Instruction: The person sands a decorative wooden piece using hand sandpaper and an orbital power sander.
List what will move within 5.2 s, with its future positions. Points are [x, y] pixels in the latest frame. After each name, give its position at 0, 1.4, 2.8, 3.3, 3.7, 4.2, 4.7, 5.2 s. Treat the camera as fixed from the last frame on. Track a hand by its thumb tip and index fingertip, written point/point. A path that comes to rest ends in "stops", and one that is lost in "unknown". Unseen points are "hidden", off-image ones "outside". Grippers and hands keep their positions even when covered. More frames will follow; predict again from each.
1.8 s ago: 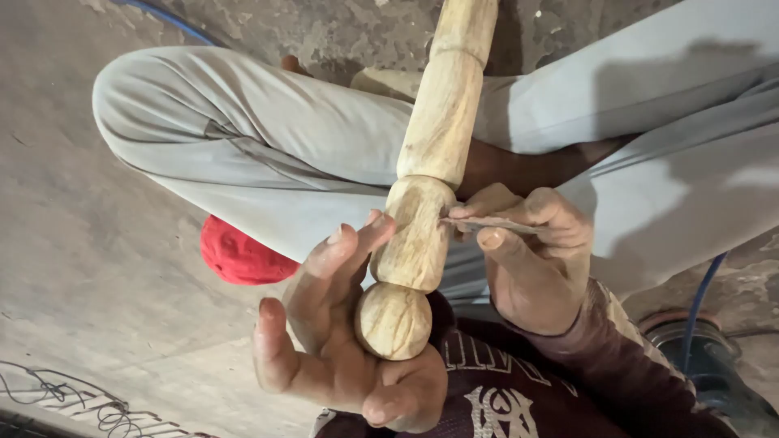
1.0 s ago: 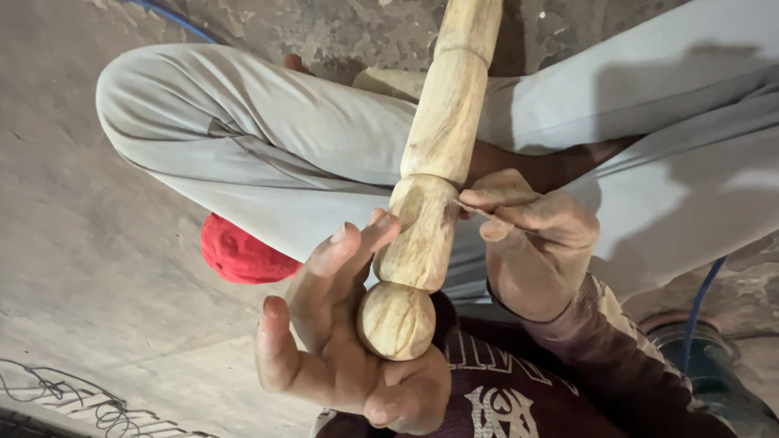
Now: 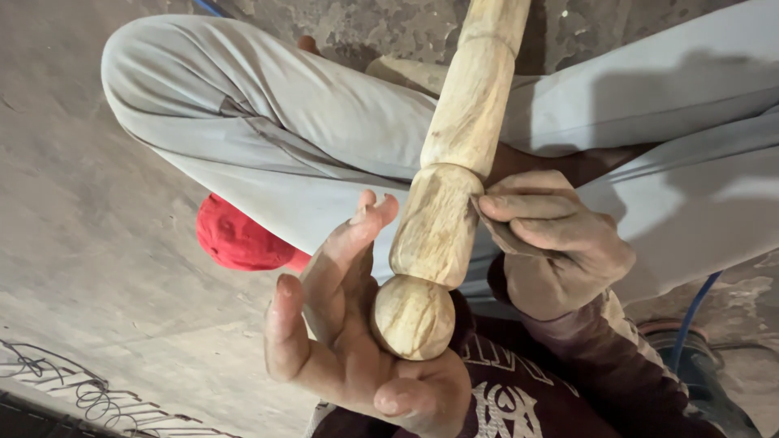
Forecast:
small flat gray scraper: [511, 234] [516, 235] [518, 225] [524, 229] [517, 228] [524, 234] [529, 213] [529, 214]
left hand: [380, 395]/[276, 279] [399, 399]/[286, 287] [398, 391]/[292, 289] [403, 388]/[296, 287] [407, 390]/[297, 285] [404, 380]/[303, 285] [413, 404]/[305, 295] [405, 395]/[299, 293]
right hand: [488, 221]/[521, 216] [492, 230]/[523, 223] [512, 237]/[537, 220] [525, 239]/[540, 216] [509, 233]/[533, 225] [519, 234]/[544, 224] [516, 209]/[534, 199] [524, 212]/[542, 197]

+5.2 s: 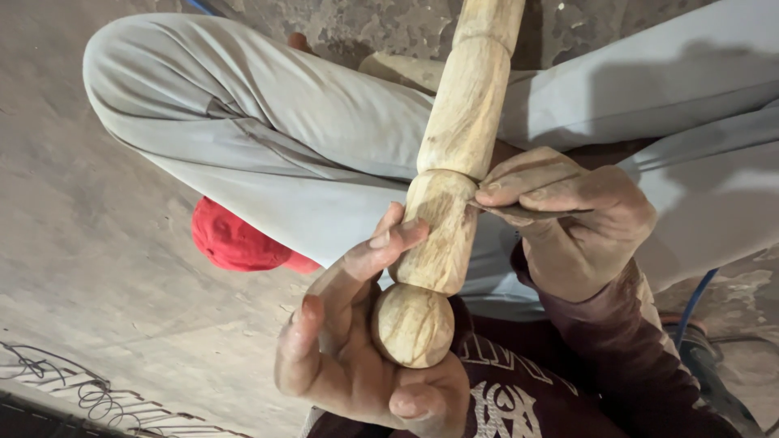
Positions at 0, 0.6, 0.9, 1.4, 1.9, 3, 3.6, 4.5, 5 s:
small flat gray scraper: [522, 213] [505, 236] [504, 241] [499, 245] [510, 233] [508, 240] [515, 213] [514, 219] [515, 211]
left hand: [396, 398]/[291, 297] [384, 387]/[285, 286] [394, 395]/[287, 291] [381, 382]/[281, 294] [394, 399]/[283, 293] [329, 390]/[252, 291] [369, 387]/[264, 301] [389, 379]/[278, 306] [384, 375]/[273, 301]
right hand: [517, 212]/[535, 196] [482, 246]/[512, 228] [484, 252]/[513, 229] [479, 259]/[501, 243] [482, 231]/[518, 225] [482, 238]/[514, 231] [514, 222]/[534, 209] [517, 223]/[530, 220] [518, 220]/[540, 201]

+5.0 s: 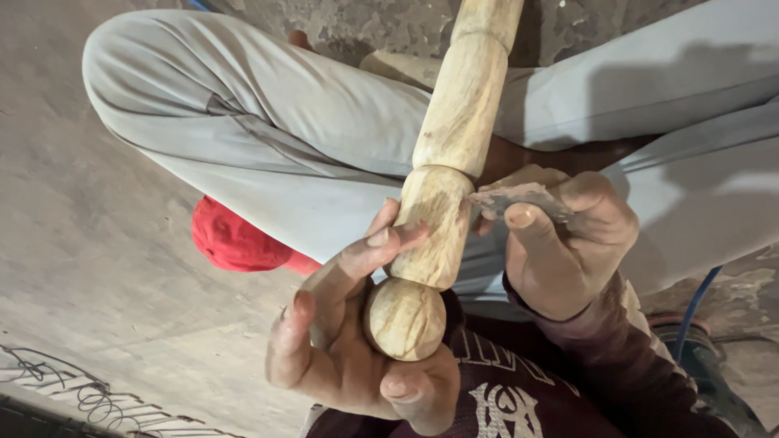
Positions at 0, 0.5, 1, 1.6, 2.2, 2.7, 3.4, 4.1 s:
small flat gray scraper: [519, 204] [499, 244] [498, 249] [514, 222] [520, 223] [501, 241] [519, 240] [505, 247]
left hand: [388, 365]/[274, 291] [384, 369]/[272, 293] [384, 361]/[273, 291] [388, 365]/[280, 293] [386, 365]/[277, 291] [390, 374]/[280, 297] [393, 370]/[285, 299] [396, 370]/[293, 294]
right hand: [521, 213]/[544, 193] [469, 241]/[503, 236] [467, 244]/[504, 241] [504, 227]/[535, 211] [511, 232]/[537, 210] [473, 236]/[505, 229] [503, 239]/[528, 227] [483, 244]/[510, 241]

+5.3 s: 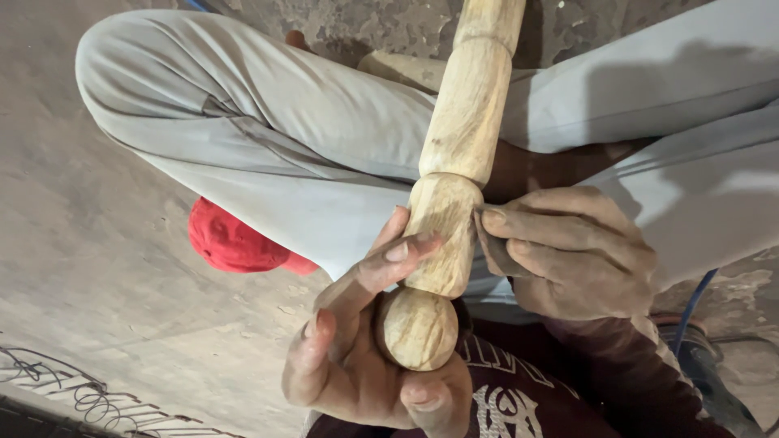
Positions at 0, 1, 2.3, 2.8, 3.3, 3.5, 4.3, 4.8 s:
turned wooden spindle with ball end: [460, 144] [455, 166] [447, 162] [446, 154] [457, 132] [461, 132] [451, 140] [458, 137]
small flat gray scraper: [506, 247] [561, 245] [566, 212] [550, 214] [512, 240] [510, 244] [542, 202] [520, 189]
left hand: [407, 385]/[304, 312] [396, 393]/[283, 316] [389, 391]/[289, 304] [391, 394]/[284, 308] [421, 359]/[314, 301] [425, 341]/[317, 302] [403, 377]/[302, 306] [419, 361]/[315, 308]
right hand: [479, 239]/[513, 234] [544, 245]/[565, 220] [548, 231]/[552, 230] [534, 204]/[598, 138] [490, 240]/[522, 232] [482, 238]/[520, 236] [546, 203]/[589, 167] [516, 180]/[542, 153]

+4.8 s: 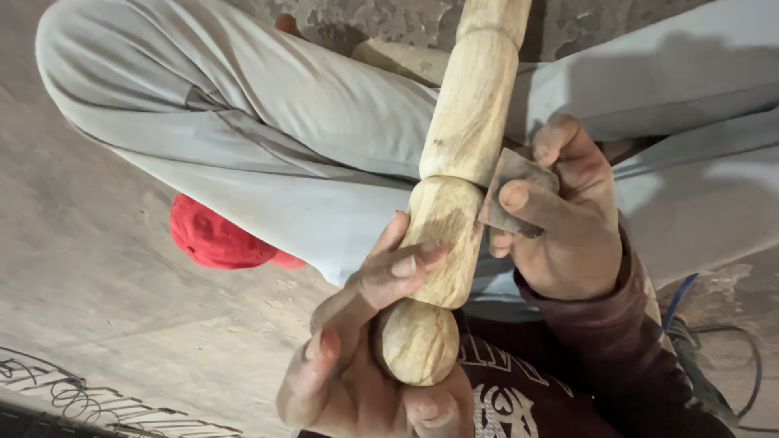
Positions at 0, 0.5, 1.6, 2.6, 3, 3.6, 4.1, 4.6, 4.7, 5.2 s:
turned wooden spindle with ball end: [463, 142] [457, 142] [394, 228] hidden [354, 153] [333, 109] [314, 84] [296, 31] [304, 52] [306, 268]
small flat gray scraper: [519, 193] [520, 192] [640, 161] [618, 150] [615, 143] [623, 146] [631, 153] [635, 143] [635, 143] [632, 190]
left hand: [420, 386]/[305, 330] [416, 402]/[313, 339] [190, 417]/[191, 323] unknown
right hand: [515, 184]/[542, 155] [508, 186]/[550, 178] [608, 197]/[645, 139] [604, 187]/[617, 111] [605, 181]/[618, 110] [615, 180]/[618, 112] [623, 181]/[623, 115] [636, 170]/[623, 107] [639, 174]/[623, 108] [616, 236]/[629, 168]

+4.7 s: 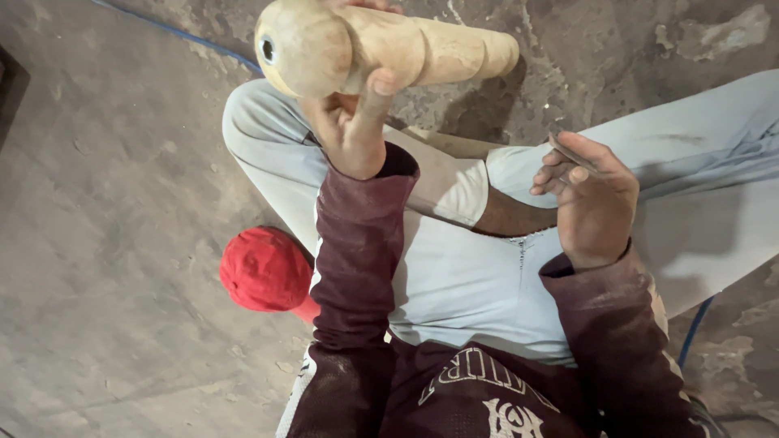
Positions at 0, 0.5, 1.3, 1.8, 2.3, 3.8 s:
turned wooden spindle with ball end: [414, 51] [412, 100] [376, 119] [345, 163] [398, 169] [418, 76]
small flat gray scraper: [575, 155] [572, 170] [503, 154] [522, 145] [548, 190] [506, 127]
left hand: [388, 81]/[354, 18] [322, 182]/[336, 109] [325, 163]/[331, 111] [310, 215]/[307, 161] [395, 183]/[385, 139] [368, 94]/[369, 14]
right hand: [579, 170]/[565, 138] [568, 200]/[569, 158] [509, 156]/[486, 157] [529, 151]/[506, 160] [565, 197]/[537, 195] [499, 126]/[503, 107]

